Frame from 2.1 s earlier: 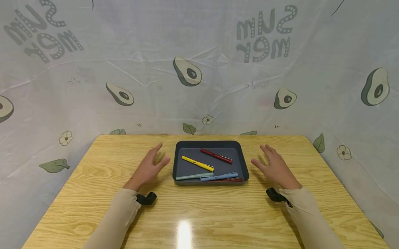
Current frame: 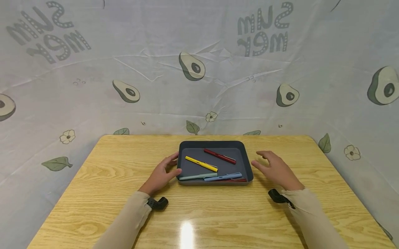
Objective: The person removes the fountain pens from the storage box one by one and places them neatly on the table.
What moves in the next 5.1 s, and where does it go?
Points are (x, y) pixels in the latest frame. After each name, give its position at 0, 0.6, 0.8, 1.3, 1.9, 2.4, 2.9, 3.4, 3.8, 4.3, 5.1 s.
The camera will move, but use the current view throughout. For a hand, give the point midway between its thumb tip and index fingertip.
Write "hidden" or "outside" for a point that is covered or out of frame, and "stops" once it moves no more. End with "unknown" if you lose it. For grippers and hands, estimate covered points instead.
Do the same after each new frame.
right hand: (258, 157) (253, 154) (251, 153) (242, 152) (232, 160) (231, 162) (230, 162) (230, 162) (234, 162) (233, 158) (234, 153)

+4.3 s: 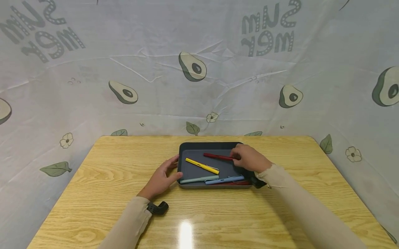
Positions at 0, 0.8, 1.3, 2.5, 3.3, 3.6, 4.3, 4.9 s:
dark red fountain pen: (220, 157) (220, 154) (220, 155) (227, 152) (241, 149) (248, 148) (263, 150) (265, 154)
right hand: (235, 160) (236, 155) (236, 156) (244, 154) (260, 152) (267, 152) (281, 153) (284, 158)

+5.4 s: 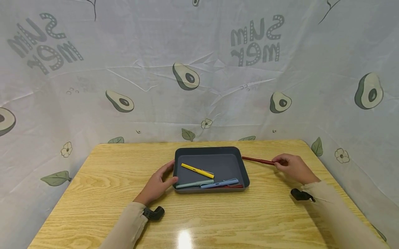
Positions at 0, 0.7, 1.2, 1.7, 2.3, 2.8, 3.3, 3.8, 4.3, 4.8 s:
right hand: (277, 163) (278, 164) (277, 166) (276, 167) (276, 166) (270, 160) (257, 157) (250, 158) (251, 160) (249, 161)

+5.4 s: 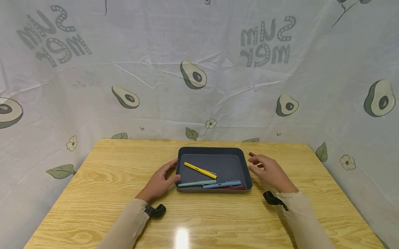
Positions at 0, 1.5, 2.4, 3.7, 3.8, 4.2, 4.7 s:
yellow fountain pen: (200, 170) (200, 170) (200, 170) (201, 168) (202, 167) (208, 162) (217, 156)
right hand: (252, 164) (234, 160) (216, 172) (219, 170) (220, 169) (225, 163) (236, 160)

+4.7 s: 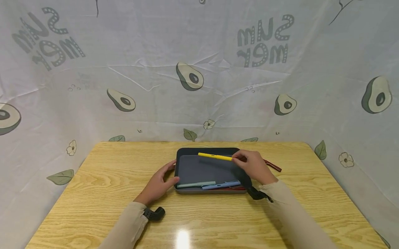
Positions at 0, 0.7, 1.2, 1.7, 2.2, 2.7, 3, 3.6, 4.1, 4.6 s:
yellow fountain pen: (216, 157) (237, 150) (243, 148) (253, 149) (258, 154) (264, 155) stops
right hand: (235, 161) (255, 158) (261, 157) (270, 156) (274, 160) (280, 161) (281, 161) (282, 165) stops

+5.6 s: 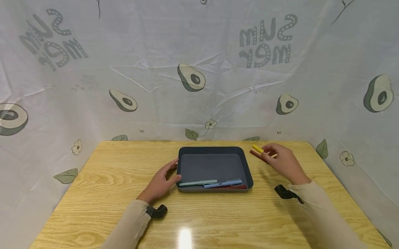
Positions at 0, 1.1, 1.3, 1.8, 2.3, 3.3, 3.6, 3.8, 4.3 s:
pale green fountain pen: (198, 183) (198, 183) (198, 183) (198, 183) (199, 183) (202, 176) (204, 169) (206, 166) (215, 157)
right hand: (265, 151) (226, 162) (220, 167) (215, 180) (217, 182) (219, 175) (221, 169) (224, 167) (234, 161)

